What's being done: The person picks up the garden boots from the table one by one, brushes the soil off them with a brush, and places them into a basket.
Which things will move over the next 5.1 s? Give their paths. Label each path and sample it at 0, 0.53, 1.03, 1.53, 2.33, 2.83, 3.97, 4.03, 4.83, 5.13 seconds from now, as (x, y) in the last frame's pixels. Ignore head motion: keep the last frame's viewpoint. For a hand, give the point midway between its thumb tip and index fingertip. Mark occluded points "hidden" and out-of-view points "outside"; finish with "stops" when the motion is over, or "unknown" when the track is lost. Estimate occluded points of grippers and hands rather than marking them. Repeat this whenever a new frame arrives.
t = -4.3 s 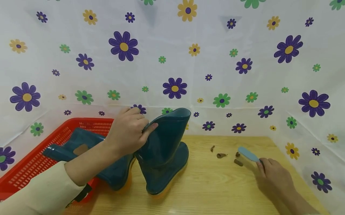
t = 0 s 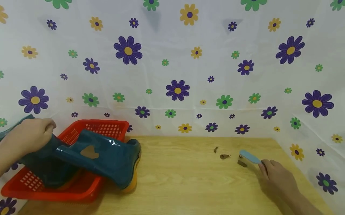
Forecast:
teal rubber boot with mud patch: (105, 157) (105, 157) hidden hidden (132, 159) (159, 177) (159, 170) (159, 170) (166, 183) (164, 176)
left hand: (57, 129) (79, 131) unknown

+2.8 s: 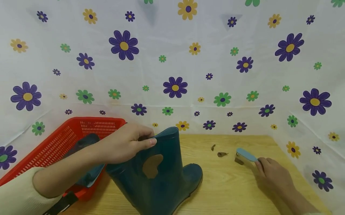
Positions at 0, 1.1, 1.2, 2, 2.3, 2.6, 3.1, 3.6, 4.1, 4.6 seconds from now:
teal rubber boot with mud patch: (156, 176) (156, 169) (156, 168) (163, 182) (161, 175) (161, 173) (158, 169) (158, 169) (157, 170) (158, 174)
brown clump of soil: hidden (195, 189) (195, 189) hidden hidden hidden (192, 180) (192, 180) (187, 176) (191, 187)
left hand: (150, 144) (144, 122) (144, 121) (162, 160) (176, 201) (176, 195) (166, 177) (173, 175) (169, 175) (175, 181)

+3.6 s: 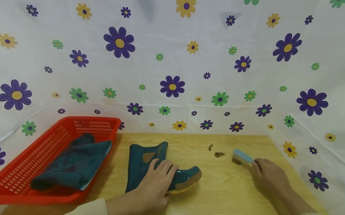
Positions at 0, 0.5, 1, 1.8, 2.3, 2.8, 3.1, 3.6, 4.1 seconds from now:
teal rubber boot with mud patch: (154, 170) (155, 170) (155, 175) (157, 177) stops
light blue brush: (244, 157) (245, 157) (243, 158) (230, 161) (221, 176) (215, 178) (213, 179) (214, 178) (217, 174)
brown clump of soil: (190, 181) (184, 177) (188, 188) stops
left hand: (170, 176) (166, 176) (172, 182) (156, 188) stops
right hand: (243, 159) (243, 159) (242, 160) (230, 163) (219, 172) (213, 174) (212, 173) (211, 172) (214, 170)

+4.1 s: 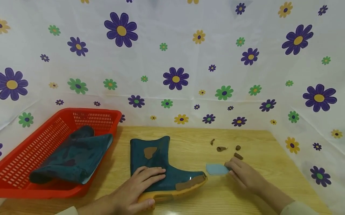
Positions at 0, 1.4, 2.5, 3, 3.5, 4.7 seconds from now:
light blue brush: (219, 170) (214, 170) (209, 172) (205, 177) (205, 177) (201, 181)
brown clump of soil: (191, 182) (191, 182) (188, 184) (185, 185) (185, 185) (181, 186)
right hand: (216, 165) (212, 165) (208, 167) (206, 171) (206, 170) (202, 173)

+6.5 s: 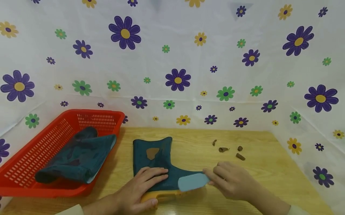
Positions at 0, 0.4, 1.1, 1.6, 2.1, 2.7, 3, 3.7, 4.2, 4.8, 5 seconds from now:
teal rubber boot with mud patch: (161, 172) (161, 172) (161, 172) (161, 172) (161, 172) (169, 186) (170, 190) (170, 190) (169, 176) (179, 142) (178, 145)
light blue brush: (196, 181) (228, 150) (221, 150) (227, 149) (221, 154) (219, 155) (218, 155) (212, 160) (214, 158) (217, 156) (220, 154)
right hand: (202, 170) (229, 150) (218, 151) (227, 149) (221, 155) (219, 156) (218, 156) (212, 159) (215, 158) (218, 156) (220, 155)

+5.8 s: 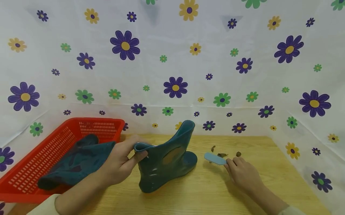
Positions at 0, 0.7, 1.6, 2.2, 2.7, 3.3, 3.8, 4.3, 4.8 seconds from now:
teal rubber boot with mud patch: (166, 162) (182, 188) (179, 195) (170, 190) stops
light blue brush: (217, 159) (221, 155) (220, 158) (221, 165) (219, 172) (217, 171) (221, 167) (187, 165) (197, 164)
left hand: (146, 150) (147, 183) (166, 180) (162, 167) stops
right hand: (218, 161) (221, 157) (220, 160) (221, 165) (217, 169) (214, 167) (220, 164) (188, 160) (198, 160)

